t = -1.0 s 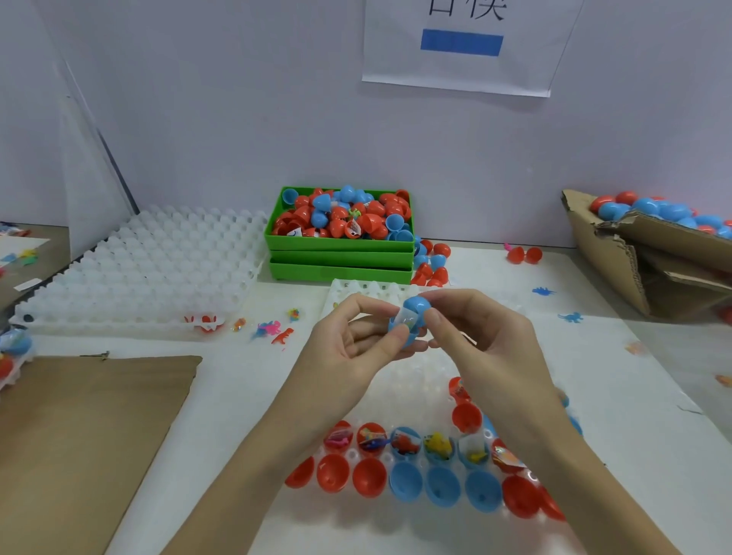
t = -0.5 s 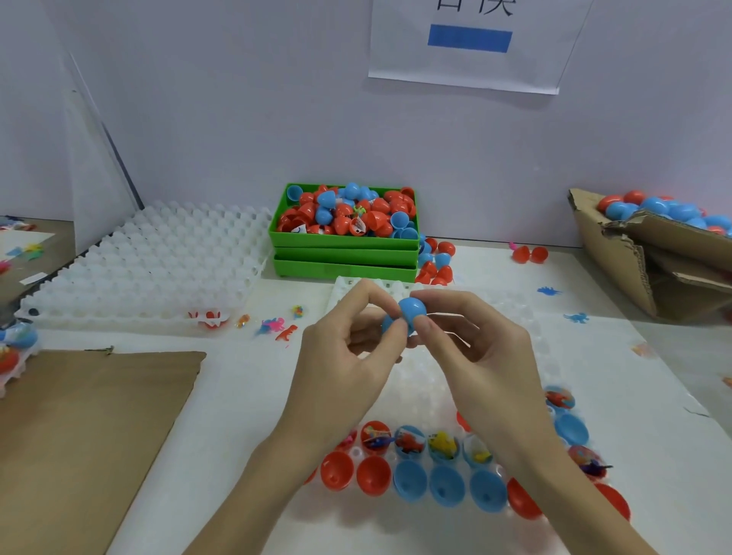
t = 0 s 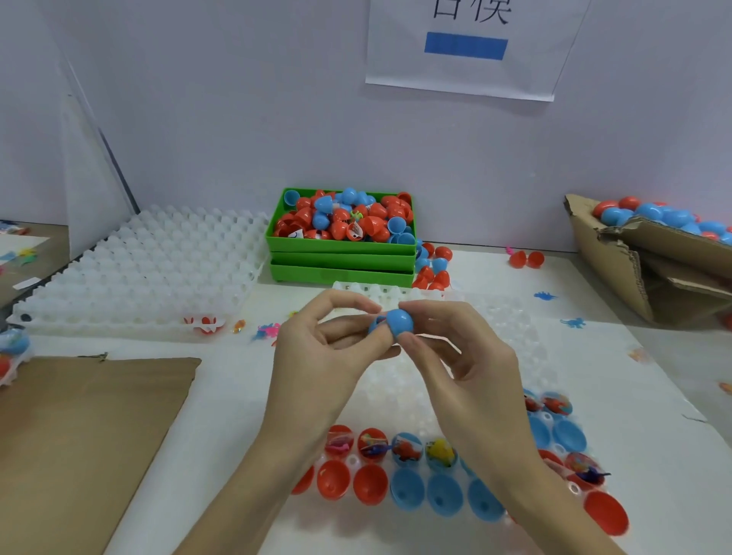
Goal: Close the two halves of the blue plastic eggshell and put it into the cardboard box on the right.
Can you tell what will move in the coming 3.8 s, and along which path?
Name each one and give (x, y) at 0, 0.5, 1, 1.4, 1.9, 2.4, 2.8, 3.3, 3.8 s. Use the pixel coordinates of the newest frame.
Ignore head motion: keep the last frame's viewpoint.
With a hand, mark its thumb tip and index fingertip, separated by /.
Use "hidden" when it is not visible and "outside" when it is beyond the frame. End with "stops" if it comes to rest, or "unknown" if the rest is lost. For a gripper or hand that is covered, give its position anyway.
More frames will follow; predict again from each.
blue plastic eggshell: (393, 325) (409, 309) (408, 310) (411, 313) (402, 311) (402, 313) (403, 320) stops
left hand: (393, 326)/(380, 316) (405, 331)/(403, 291) (401, 329)/(407, 288) (396, 316)/(411, 285) (414, 327)/(396, 270) (405, 320)/(410, 287) (406, 321)/(410, 294) (416, 337)/(415, 295) (413, 340)/(411, 287)
right hand: (404, 338)/(403, 311) (421, 321)/(422, 290) (422, 323)/(420, 293) (412, 329)/(420, 301) (420, 314)/(407, 282) (422, 319)/(378, 306) (418, 322)/(374, 313) (418, 319)/(377, 317) (425, 316)/(390, 309)

